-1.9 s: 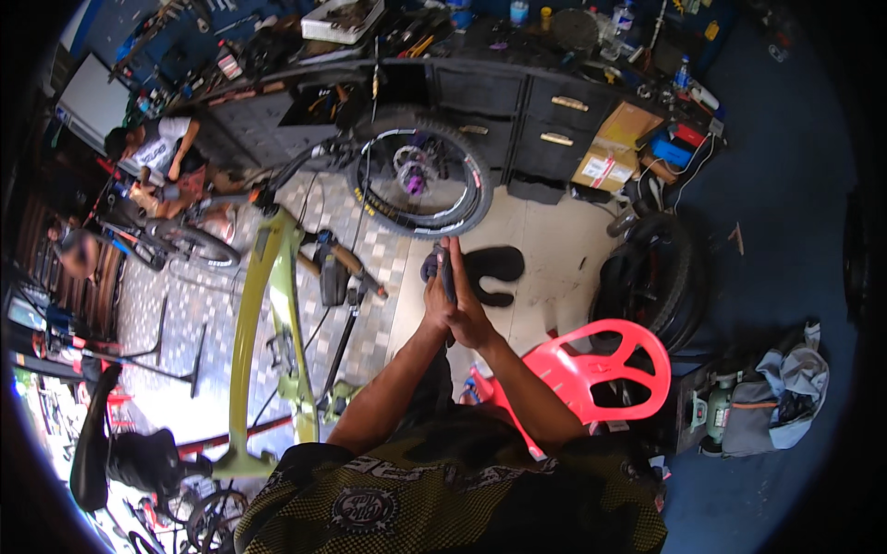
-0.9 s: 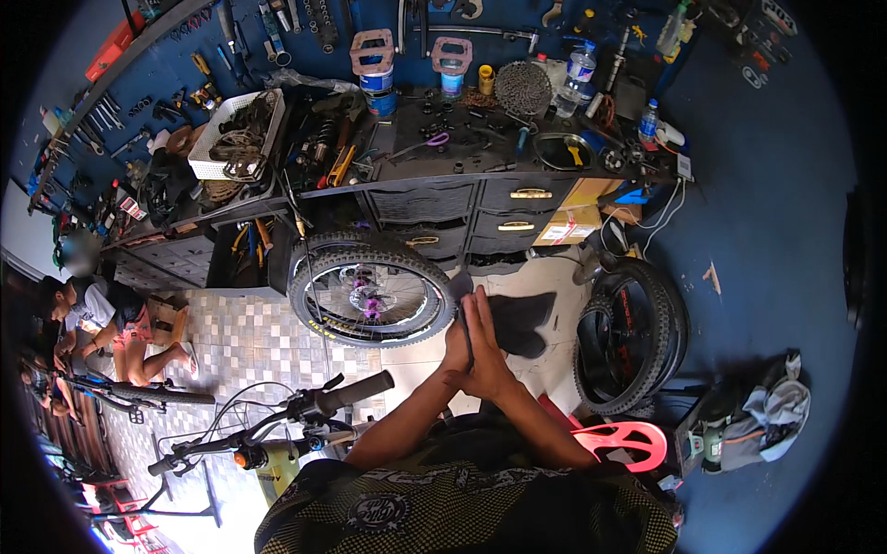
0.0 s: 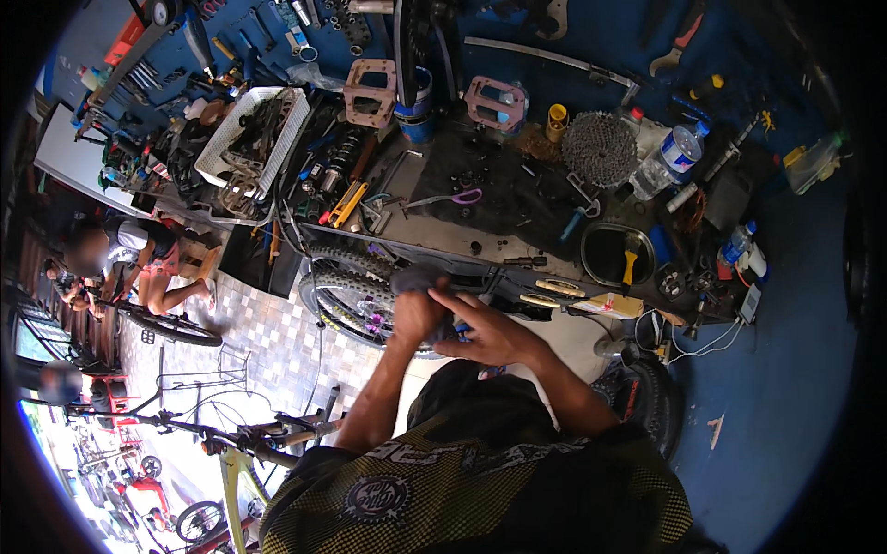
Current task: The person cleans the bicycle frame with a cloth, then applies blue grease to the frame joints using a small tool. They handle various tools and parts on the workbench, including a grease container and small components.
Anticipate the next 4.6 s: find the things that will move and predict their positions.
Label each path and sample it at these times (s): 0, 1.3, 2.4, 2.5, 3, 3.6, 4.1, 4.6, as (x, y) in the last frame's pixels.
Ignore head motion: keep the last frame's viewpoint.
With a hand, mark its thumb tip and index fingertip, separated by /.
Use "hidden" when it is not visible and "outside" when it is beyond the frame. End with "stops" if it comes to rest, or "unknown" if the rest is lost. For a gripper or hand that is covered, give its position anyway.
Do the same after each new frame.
dark cloth rag: (423, 294) (378, 157) (378, 157) (378, 157) (378, 157) (378, 157) hidden hidden
blue and white grease tub: (413, 100) (413, 100) (398, 101) (397, 102) (397, 159) (500, 329) (471, 424) (426, 514)
left hand: (446, 282)/(438, 278) (431, 262)/(413, 258) (424, 109)/(371, 99) (423, 108)/(372, 97) (410, 170)/(379, 167) (451, 364)/(479, 327) (413, 442)/(439, 396) (394, 529)/(393, 490)
right hand: (439, 354)/(433, 295) (601, 216)/(597, 199) (646, 289)/(646, 272) (645, 285)/(646, 268) (625, 262)/(622, 241) (528, 344)/(485, 270) (499, 443)/(455, 379) (480, 522)/(434, 509)

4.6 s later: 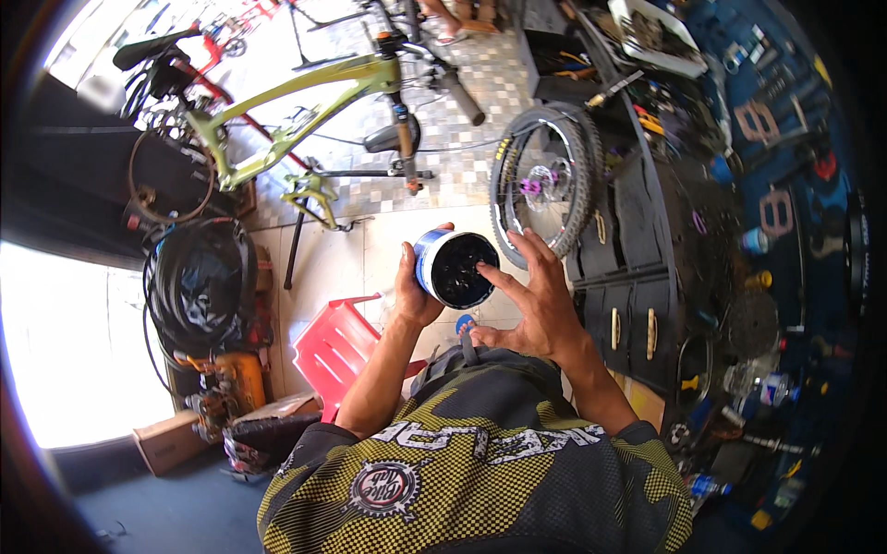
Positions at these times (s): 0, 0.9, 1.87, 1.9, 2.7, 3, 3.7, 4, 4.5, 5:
blue and white grease tub: (453, 267) (321, 210) (220, 183) (216, 184) (191, 176) (195, 173) (183, 206) (181, 211) (176, 220) (177, 219)
left hand: (400, 241)/(449, 229) (290, 216)/(320, 202) (206, 201)/(226, 185) (202, 200)/(221, 185) (183, 186)/(195, 179) (186, 182)/(200, 174) (176, 204)/(195, 199) (173, 209)/(190, 204) (167, 222)/(183, 216) (167, 219)/(184, 214)
right hand: (476, 331)/(485, 269) (328, 240)/(322, 188) (217, 162)/(227, 167) (212, 152)/(224, 167) (215, 133)/(205, 165) (215, 134)/(202, 165) (196, 201)/(211, 194) (234, 212)/(237, 188) (248, 206)/(247, 179) (232, 192)/(243, 184)

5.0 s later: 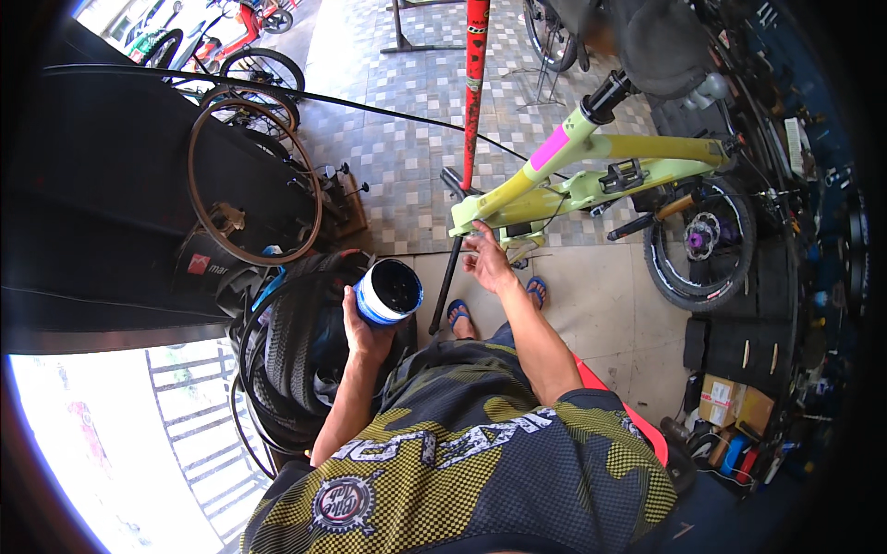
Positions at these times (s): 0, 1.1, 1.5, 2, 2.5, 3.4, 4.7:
blue and white grease tub: (387, 294) (393, 298) (387, 299) (398, 295) (392, 295) (396, 283) (371, 301)
left hand: (344, 289)/(377, 276) (350, 291)/(381, 280) (344, 292)/(374, 282) (357, 286)/(385, 279) (352, 284)/(377, 268) (361, 268)/(378, 249) (333, 309)/(350, 292)
right hand: (468, 240)/(471, 225) (483, 265)/(482, 221) (468, 263)/(480, 218) (484, 238)/(480, 222) (468, 279)/(450, 250) (460, 310)/(431, 279) (389, 181)/(376, 188)

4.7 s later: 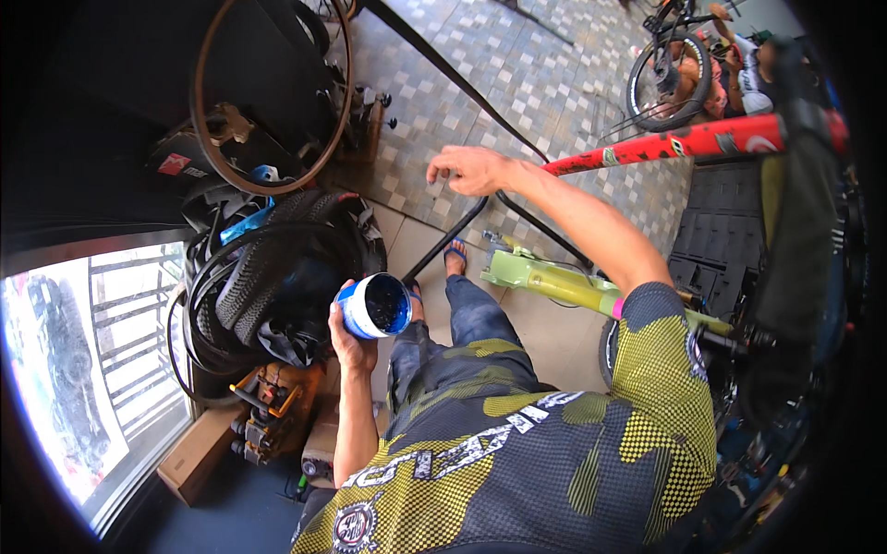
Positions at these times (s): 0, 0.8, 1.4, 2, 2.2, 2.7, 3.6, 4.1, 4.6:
blue and white grease tub: (374, 307) (399, 303) (398, 302) (399, 303) (400, 302) (398, 305) (405, 300) (406, 307) (407, 308)
left hand: (331, 303)/(353, 282) (357, 288)/(378, 279) (359, 288)/(378, 280) (358, 289)/(378, 281) (359, 287)/(378, 280) (357, 290)/(376, 283) (363, 287)/(382, 279) (364, 293)/(382, 285) (366, 296)/(383, 288)
right hand: (455, 184)/(434, 181) (549, 275)/(521, 274) (543, 276)/(519, 277) (538, 277)/(516, 279) (536, 281)/(513, 282) (539, 284)/(514, 285) (548, 284)/(518, 282) (545, 288)/(519, 280) (543, 281)/(519, 273)

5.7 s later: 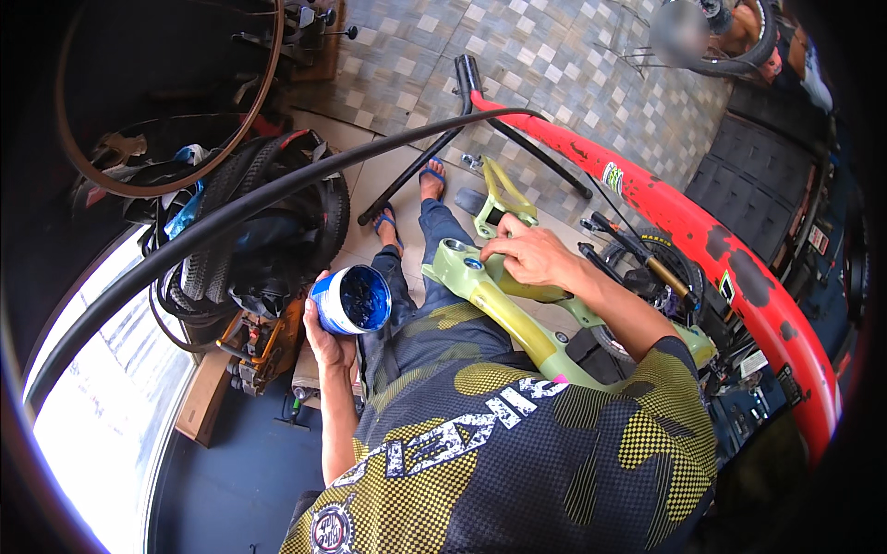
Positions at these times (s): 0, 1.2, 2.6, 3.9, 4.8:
blue and white grease tub: (351, 301) (351, 299) (362, 346) (597, 436) (623, 435)
left hand: (303, 299)/(326, 274) (306, 296)/(326, 272) (319, 306)/(357, 293) (612, 405)/(598, 408) (614, 431)/(619, 417)
right hand: (510, 260)/(483, 258) (498, 263)/(472, 257) (446, 370)/(453, 344) (582, 436)/(594, 446) (616, 429)/(614, 434)

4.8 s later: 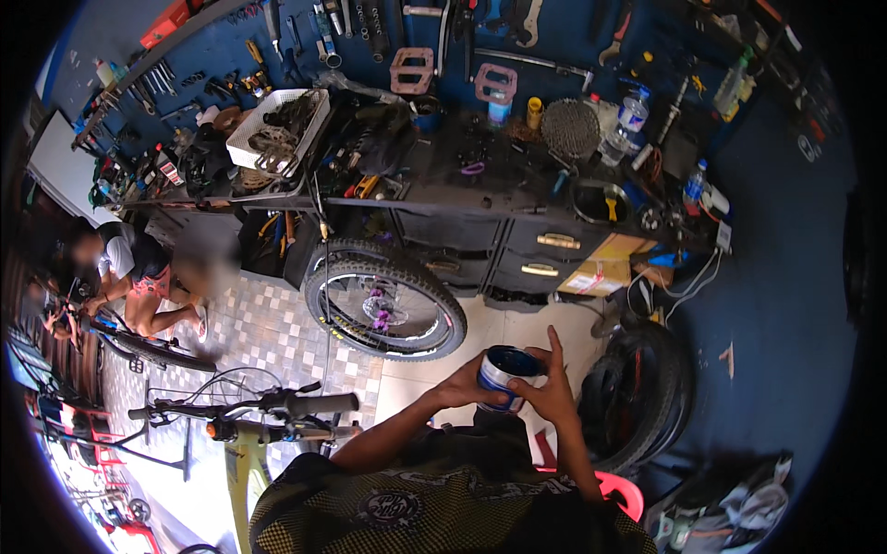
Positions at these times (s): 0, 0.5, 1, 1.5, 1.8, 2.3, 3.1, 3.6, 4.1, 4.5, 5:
blue and white grease tub: (507, 378) (443, 187) (419, 137) (425, 143) stops
dark grey plastic jug: (679, 155) (679, 155) (679, 155) (679, 155) (672, 153) (712, 143) (651, 276) (646, 268) (600, 314) (537, 364) (441, 400)
left hand: (505, 401)/(507, 352) (455, 206)/(418, 190) (426, 155)/(384, 146) (416, 172)/(378, 164) (484, 189)/(459, 176) (518, 224)/(503, 217) (558, 286)/(552, 283) (581, 285)/(577, 277) (600, 332)/(580, 323) (530, 375)/(506, 369) (466, 434)/(468, 432)
right hand: (507, 386)/(552, 330) (585, 264)/(591, 259) (614, 250)/(616, 247) (708, 207)/(710, 200) (695, 151)/(697, 147) (729, 141)/(733, 144) (671, 264)/(674, 256) (657, 269)/(660, 256) (613, 309)/(607, 295) (541, 361)/(540, 341) (449, 406)/(443, 393)

